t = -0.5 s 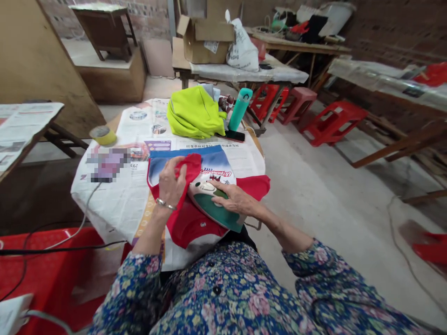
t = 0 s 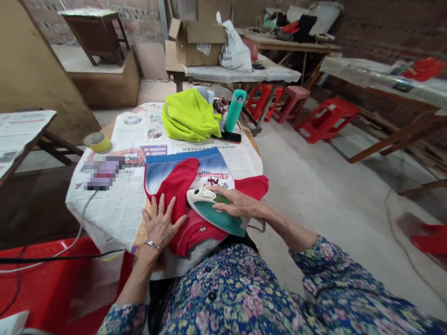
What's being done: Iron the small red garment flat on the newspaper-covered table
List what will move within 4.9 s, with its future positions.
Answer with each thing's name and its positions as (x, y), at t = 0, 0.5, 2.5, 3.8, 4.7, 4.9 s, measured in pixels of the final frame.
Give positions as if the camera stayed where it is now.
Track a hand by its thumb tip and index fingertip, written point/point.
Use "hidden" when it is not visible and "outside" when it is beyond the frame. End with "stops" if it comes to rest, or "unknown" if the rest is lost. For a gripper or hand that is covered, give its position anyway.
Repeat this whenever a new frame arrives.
white and green iron: (217, 209) (207, 186) (180, 183) hidden (229, 225) (220, 223)
left hand: (181, 215)/(174, 200) (188, 214)/(187, 199) (177, 241)/(181, 234) (168, 245)/(173, 240) (170, 222)/(162, 212) (164, 224)/(160, 215)
right hand: (212, 209)/(202, 191) (202, 186)/(190, 168) (172, 175)/(163, 167) unknown

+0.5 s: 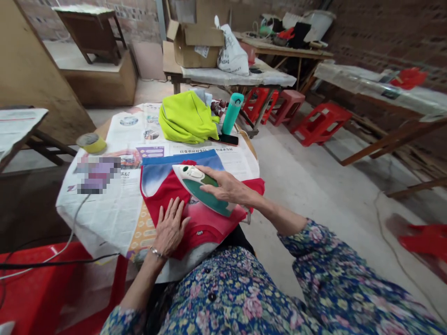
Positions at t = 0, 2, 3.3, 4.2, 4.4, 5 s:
white and green iron: (204, 189) (177, 186) hidden (226, 228) (217, 226) (223, 224)
left hand: (184, 216)/(184, 202) (173, 244)/(177, 237) (164, 250)/(169, 244) (166, 225)/(158, 215) (160, 227)/(156, 218) (167, 181)/(156, 172)
right hand: (200, 189)/(187, 171) (168, 177)/(160, 170) unknown

